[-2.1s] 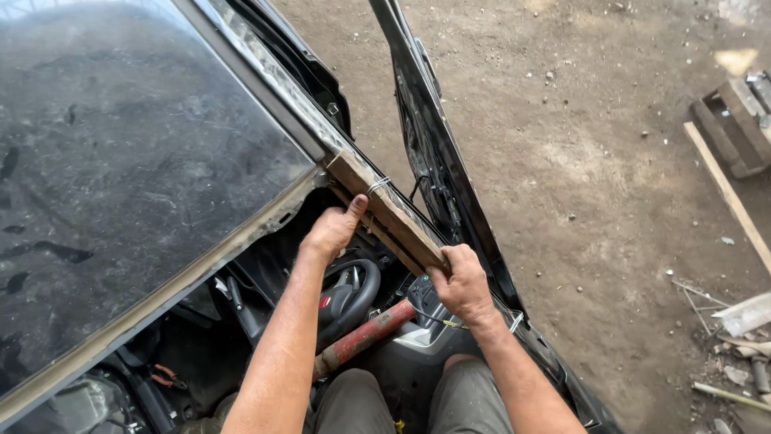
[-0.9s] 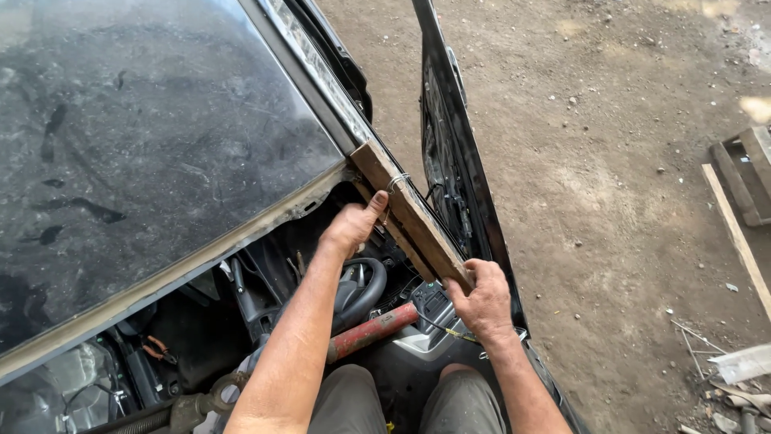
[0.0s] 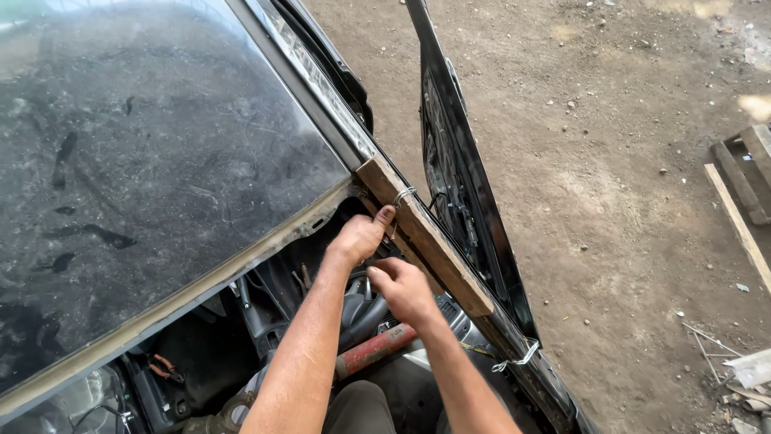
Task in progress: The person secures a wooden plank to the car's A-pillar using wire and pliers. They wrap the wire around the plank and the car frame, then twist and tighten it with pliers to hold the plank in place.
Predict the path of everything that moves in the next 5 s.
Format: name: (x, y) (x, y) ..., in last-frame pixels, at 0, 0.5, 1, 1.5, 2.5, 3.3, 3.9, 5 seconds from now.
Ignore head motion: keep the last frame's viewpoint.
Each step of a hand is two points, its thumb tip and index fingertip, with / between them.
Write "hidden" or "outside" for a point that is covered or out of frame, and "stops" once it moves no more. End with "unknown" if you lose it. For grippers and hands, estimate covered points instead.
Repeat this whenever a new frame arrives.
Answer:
wide brown wooden plank: (425, 235) (403, 214) (401, 211) (401, 216) (405, 220) (415, 220) stops
thin wooden strip: (407, 250) (398, 250) hidden hidden hidden (396, 236) stops
twisted silver wire loop: (404, 194) (396, 200) (392, 205) (392, 204) (399, 195) (397, 184) (395, 184) (392, 188)
yellow-handled pliers: hidden hidden hidden hidden hidden hidden (377, 336) (409, 226)
left hand: (392, 206)/(376, 235) (383, 203)/(381, 235) (378, 221)/(377, 233) (386, 216)/(378, 216) (397, 197)/(390, 217) (390, 189)/(386, 208) (388, 194)/(384, 211) (382, 202)/(381, 213)
right hand: (379, 260)/(373, 258) (387, 221)/(401, 180) (390, 220)/(398, 180) (388, 228)/(398, 182) (388, 243)/(406, 193) (397, 399)/(412, 403) (375, 334)/(375, 339) (424, 250)/(413, 243)

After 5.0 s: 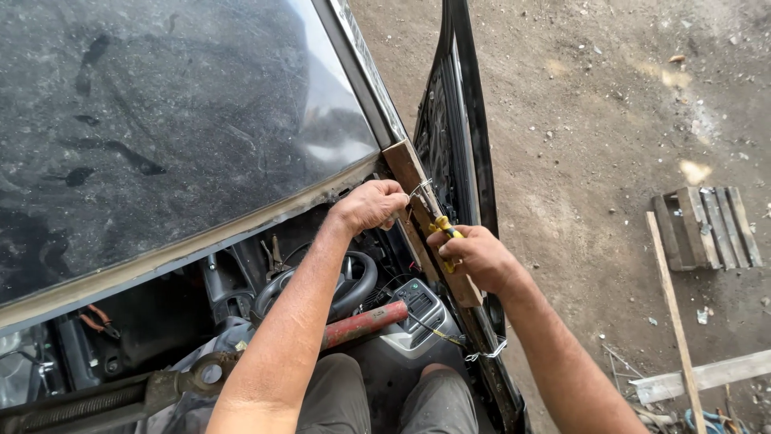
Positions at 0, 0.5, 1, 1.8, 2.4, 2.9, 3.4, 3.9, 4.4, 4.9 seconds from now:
yellow-handled pliers: (443, 228) (432, 209) (428, 210) (431, 213) (421, 224) (416, 229) (417, 283) (368, 413) (368, 413) hidden
left hand: (408, 199)/(405, 210) (408, 200)/(405, 207) (419, 208)/(411, 213) (411, 206)/(407, 213) (407, 199)/(407, 208) (399, 191)/(402, 205) (397, 194)/(394, 208) (397, 194)/(392, 211) (395, 196)/(393, 214) (392, 202)/(393, 216)
right hand: (444, 252)/(431, 244) (441, 216)/(440, 226) (443, 230)/(446, 220) (439, 223)/(443, 234) (424, 224)/(424, 235) (414, 234)/(421, 232) (412, 296)/(416, 303) (389, 328)/(388, 328) (423, 270)/(417, 261) (425, 264)/(418, 256)

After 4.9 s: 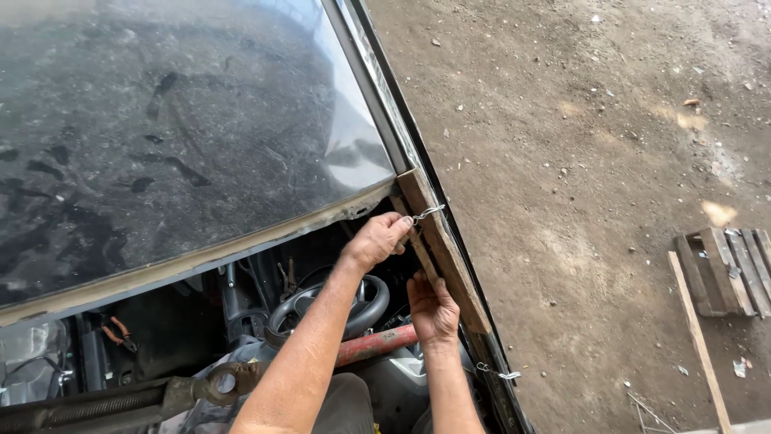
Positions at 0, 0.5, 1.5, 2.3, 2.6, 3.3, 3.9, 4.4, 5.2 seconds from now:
thin wooden strip: (420, 251) (419, 251) (418, 249) (420, 254) (420, 255) (427, 259) (436, 262) stops
right hand: (441, 280)/(434, 273) (442, 283)/(438, 271) (441, 281)/(438, 272) (439, 282)/(436, 272) (439, 282)/(437, 272) (446, 287)/(440, 274) (415, 255)/(402, 254) (414, 243)/(402, 240) (414, 242)/(407, 246)

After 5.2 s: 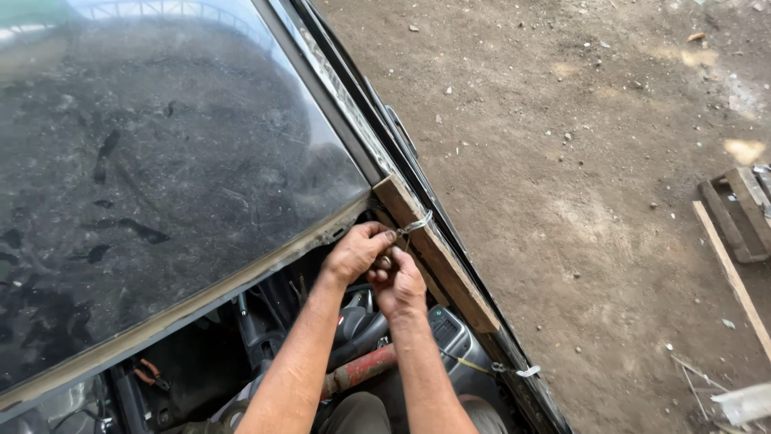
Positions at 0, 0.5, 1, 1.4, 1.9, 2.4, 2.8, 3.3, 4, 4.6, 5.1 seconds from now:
wide brown wooden plank: (436, 254) (436, 254) (436, 254) (422, 248) (419, 244) (415, 251) (414, 247) (409, 249) (414, 252) (401, 225) (410, 241)
thin wooden strip: (422, 269) (422, 269) (422, 269) (402, 257) (400, 254) (394, 255) (390, 254) (373, 240) (385, 253) stops
twisted silver wire loop: (413, 225) (410, 228) (407, 225) (406, 225) (404, 225) (408, 225) (402, 230) (402, 232) (401, 236) (399, 210) (409, 217)
yellow-handled pliers: hidden hidden hidden hidden hidden hidden hidden hidden hidden (375, 413) (399, 421)
left hand: (392, 234)/(395, 240) (389, 237)/(393, 242) (387, 235)/(389, 236) (381, 232)/(386, 234) (381, 233)/(384, 235) (383, 236)/(386, 236) (381, 238)/(382, 241) (379, 236)/(382, 223) (376, 233)/(384, 233) (387, 221)/(385, 215) (389, 221)/(396, 224)
right hand: (395, 250)/(387, 254) (392, 252)/(383, 259) (443, 251)/(450, 239) (405, 285)/(445, 230) (407, 274)/(435, 234) (394, 274)/(418, 239) (395, 264)/(426, 222) (391, 263)/(421, 225) (419, 226)/(428, 210) (407, 223)/(416, 203) (412, 428)/(418, 430)

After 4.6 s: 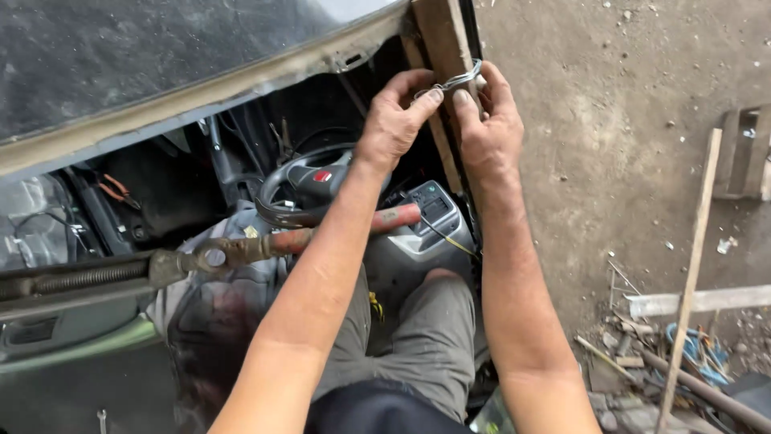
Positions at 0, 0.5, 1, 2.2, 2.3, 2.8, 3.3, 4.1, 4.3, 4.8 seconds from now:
wide brown wooden plank: (464, 102) (481, 133) stops
twisted silver wire loop: (457, 81) (467, 94) (474, 95) (474, 98) (476, 96) (476, 97) (473, 98) stops
yellow-handled pliers: (375, 305) (386, 307) hidden (472, 163) (467, 154) (469, 141) (453, 151) (463, 165) (458, 152) (455, 156)
left hand: (437, 93)/(435, 84) (440, 93)/(446, 99) (441, 106)/(451, 103) (450, 95)/(450, 113) (451, 95)/(453, 112) (447, 96)/(451, 112) stops
right hand: (465, 101)/(481, 77) (393, 312)/(398, 313) (384, 310)/(388, 302) (471, 191)/(456, 178) (466, 182)/(452, 171) (457, 147)/(459, 162) (444, 177)/(470, 169) (462, 189)/(465, 191) (454, 168)/(468, 172) (457, 171)/(475, 168)

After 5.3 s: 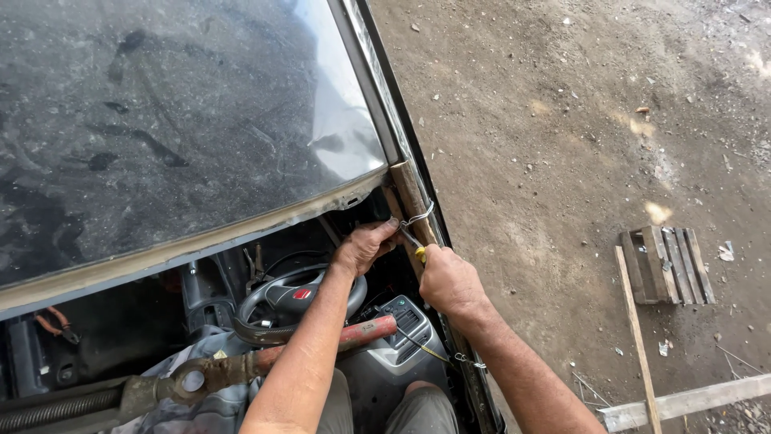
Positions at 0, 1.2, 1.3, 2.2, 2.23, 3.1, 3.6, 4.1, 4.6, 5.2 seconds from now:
yellow-handled pliers: (420, 252) (433, 245) (432, 242) (424, 240) (424, 240) (417, 237) (422, 238) (422, 240) (419, 239) (412, 235)
left hand: (395, 220)/(401, 230) (404, 222)/(409, 231) (406, 222)/(410, 231) (394, 215)/(405, 212) (392, 216)/(403, 213) (403, 223)/(401, 214) (409, 221)/(405, 217) (398, 221)/(406, 217) (409, 231)/(407, 217) (411, 214)/(406, 218)
right hand: (430, 266)/(431, 261) (428, 258)/(434, 268) (430, 252)/(436, 263) (422, 264)/(423, 263) (422, 264)/(423, 262) (419, 261)/(418, 260) (425, 260)/(435, 253) (419, 259)/(434, 252) (413, 255)/(428, 253) (404, 251)/(414, 253)

